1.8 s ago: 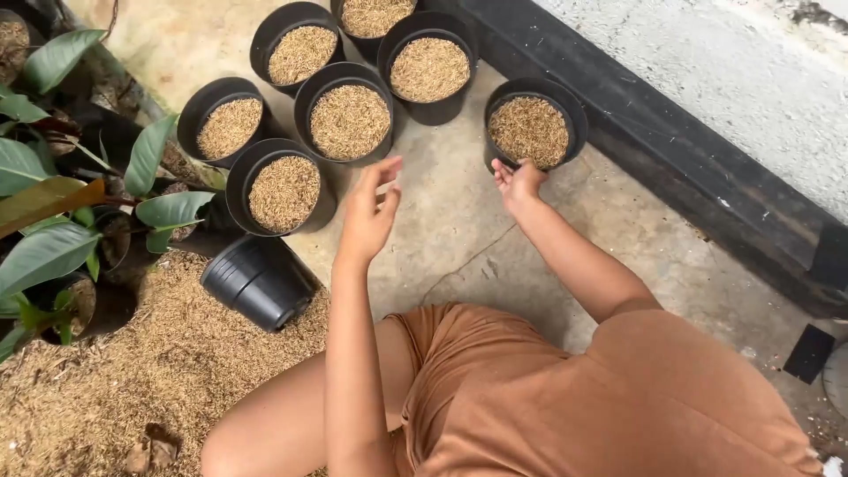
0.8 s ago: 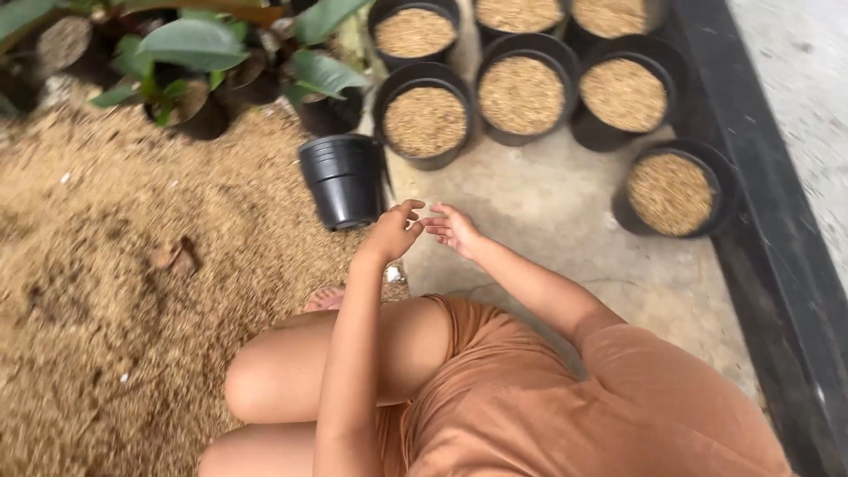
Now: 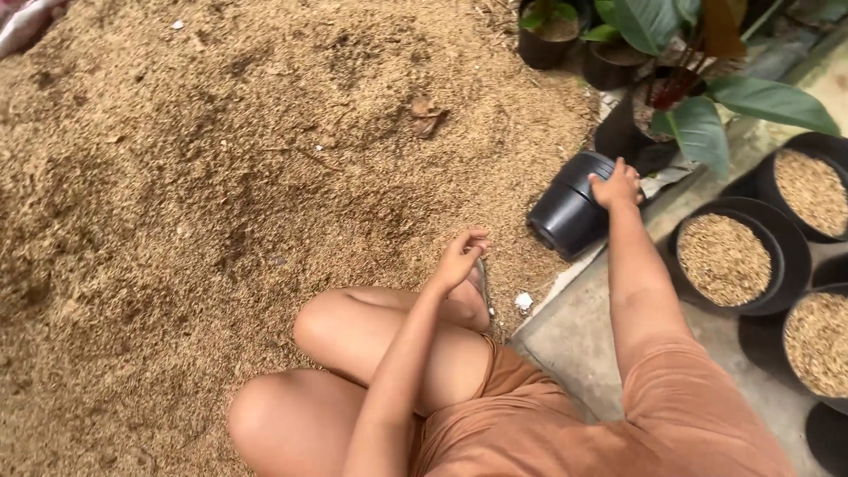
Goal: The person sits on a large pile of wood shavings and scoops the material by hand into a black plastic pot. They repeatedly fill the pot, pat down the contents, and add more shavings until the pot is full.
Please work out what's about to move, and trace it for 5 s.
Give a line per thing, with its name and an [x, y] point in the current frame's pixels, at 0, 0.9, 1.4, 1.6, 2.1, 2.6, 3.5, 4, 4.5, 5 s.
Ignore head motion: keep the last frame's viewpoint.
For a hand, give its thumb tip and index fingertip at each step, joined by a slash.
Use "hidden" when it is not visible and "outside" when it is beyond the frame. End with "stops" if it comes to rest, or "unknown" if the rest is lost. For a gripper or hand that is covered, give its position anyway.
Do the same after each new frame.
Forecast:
stack of black plastic pots: [575, 208] [538, 255] [565, 229] stops
black plastic pot: [590, 187] [538, 256] [566, 227] [559, 220] [488, 215] [403, 203] [204, 222] [253, 243] [241, 237] [229, 225]
left hand: [482, 247]/[487, 232] [459, 272]/[462, 260] [467, 270]/[469, 260] [474, 247]/[467, 238] [451, 250]/[433, 221] [389, 261]/[353, 241] [194, 278]/[145, 254] [223, 260]/[210, 258] [203, 254]/[196, 249] [224, 244]/[180, 235]
right hand: [592, 175]/[621, 159] [491, 283]/[498, 278] [531, 246]/[535, 248] [516, 250]/[516, 247] [462, 273]/[452, 265] [446, 253]/[457, 210] [258, 202]/[246, 149] [262, 211]/[268, 190] [260, 233]/[268, 205] [254, 228]/[265, 204]

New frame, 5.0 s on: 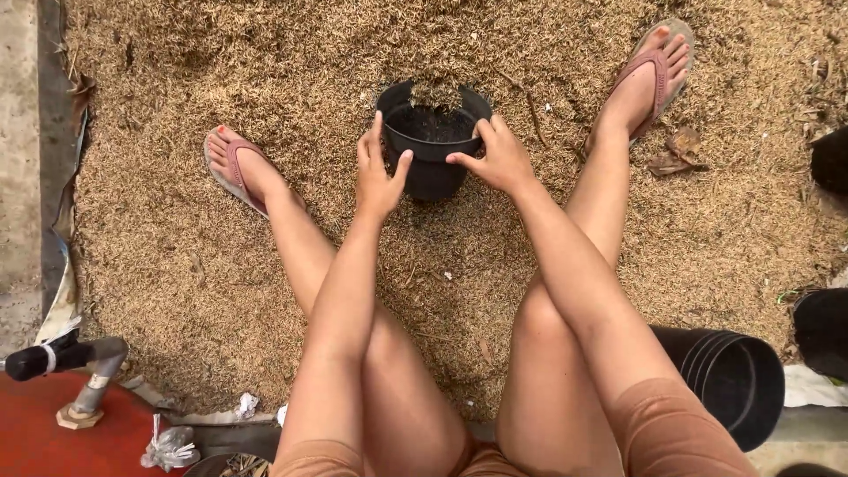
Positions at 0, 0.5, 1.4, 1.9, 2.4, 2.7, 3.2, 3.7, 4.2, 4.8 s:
black plastic pot: [432, 138] [436, 141] [435, 93] [445, 90] [474, 124] [472, 121] [465, 171] [468, 177] [470, 185] [481, 204]
left hand: [410, 153]/[378, 114] [413, 155]/[385, 117] [416, 163]/[396, 125] [416, 159]/[399, 142] [384, 124]/[384, 135] [428, 159]/[402, 133] [412, 175]/[423, 133] [417, 175]/[431, 134] [419, 183]/[422, 163] [425, 194]/[418, 180]
right hand: [450, 157]/[476, 138] [447, 157]/[475, 134] [469, 145]/[485, 129] [470, 150]/[493, 133] [497, 185]/[520, 164] [503, 187]/[519, 165] [523, 180]/[517, 161] [516, 178]/[511, 168] [524, 179]/[518, 180] [517, 185]/[522, 170]

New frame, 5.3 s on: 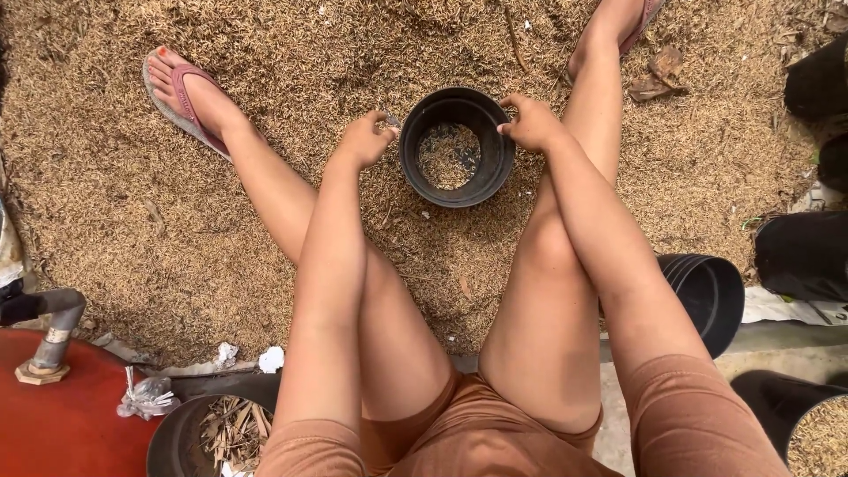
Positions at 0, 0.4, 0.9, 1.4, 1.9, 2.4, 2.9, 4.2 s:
black plastic pot: [457, 147] [457, 148] [459, 147] [450, 155] [410, 128] [411, 130] [413, 134] [433, 153]
left hand: [399, 135]/[390, 119] [391, 125]/[388, 111] [391, 128]/[388, 110] [375, 126]/[358, 92] [361, 104]/[345, 35] [339, 99]/[335, 64] [438, 124]/[431, 68] [350, 93]/[341, 104]
right hand: [498, 133]/[498, 108] [515, 123]/[510, 98] [497, 124]/[508, 114] [482, 136]/[489, 132] [458, 107]/[458, 114] [459, 104]/[458, 114] [459, 116]/[463, 105] [466, 153]/[476, 150]

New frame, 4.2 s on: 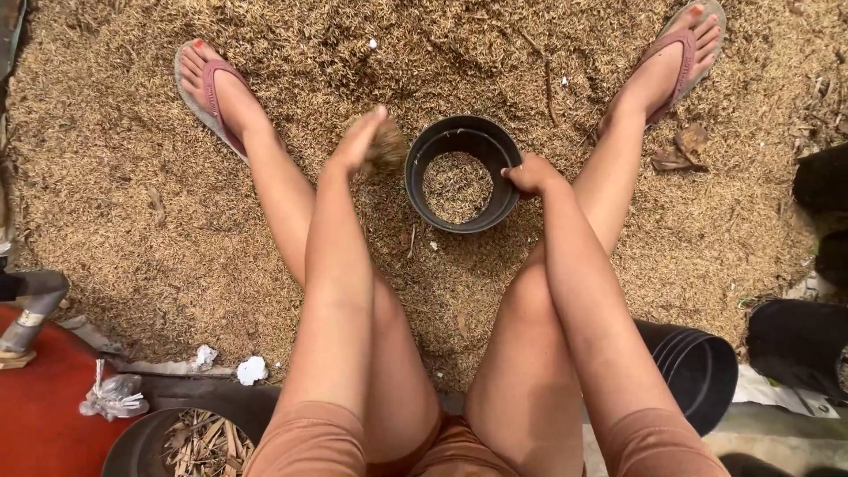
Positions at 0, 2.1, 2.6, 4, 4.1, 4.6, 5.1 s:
black plastic pot: [462, 174] [454, 168] [458, 172] [458, 170] [458, 170] [461, 176] [476, 162]
left hand: [397, 103]/[381, 109] [397, 119]/[384, 78] [385, 123]/[388, 88] [378, 148]/[406, 112] [383, 154]/[402, 120] [417, 94]/[408, 58] [490, 157]/[518, 105]
right hand: [496, 180]/[505, 177] [499, 165]/[498, 158] [503, 168]/[499, 160] [502, 166]/[497, 161] [501, 168]/[498, 157] [502, 165]/[502, 156] [520, 181]/[529, 160]

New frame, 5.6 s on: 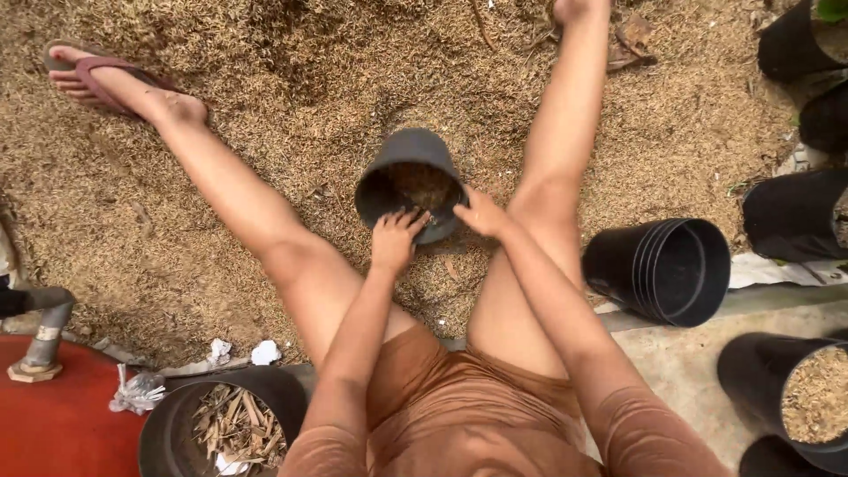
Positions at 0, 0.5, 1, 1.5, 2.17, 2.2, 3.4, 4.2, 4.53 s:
black plastic pot: [412, 187] [436, 199] stops
left hand: [413, 241]/[427, 214] [413, 251]/[415, 246] [418, 254]/[427, 243] [418, 248]/[425, 242] [415, 251]/[440, 227] [416, 250]/[442, 229] [421, 246]/[433, 239] [424, 239]/[428, 237] [421, 241]/[426, 235]
right hand: [447, 204]/[455, 192] [453, 190]/[459, 174] [431, 212]/[436, 179] [431, 230]/[434, 210] [436, 235]/[436, 215] [435, 234]/[436, 216] [437, 233]/[436, 215] [426, 210]/[438, 170] [426, 204]/[425, 178]

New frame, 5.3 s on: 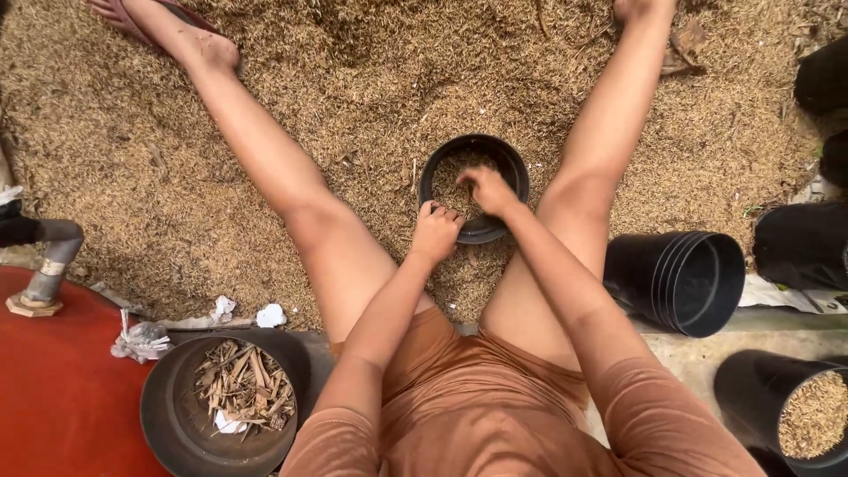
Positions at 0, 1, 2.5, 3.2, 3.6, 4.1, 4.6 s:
left hand: [451, 233]/[457, 223] [449, 242]/[453, 225] [442, 212]/[432, 227] [440, 211]/[432, 227] [441, 210]/[433, 227] [439, 206]/[433, 223] [422, 200]/[427, 210]
right hand: [480, 189]/[461, 183] [463, 221]/[447, 202] [449, 218]/[454, 221] [454, 207]/[449, 199] [457, 225]/[463, 225] stops

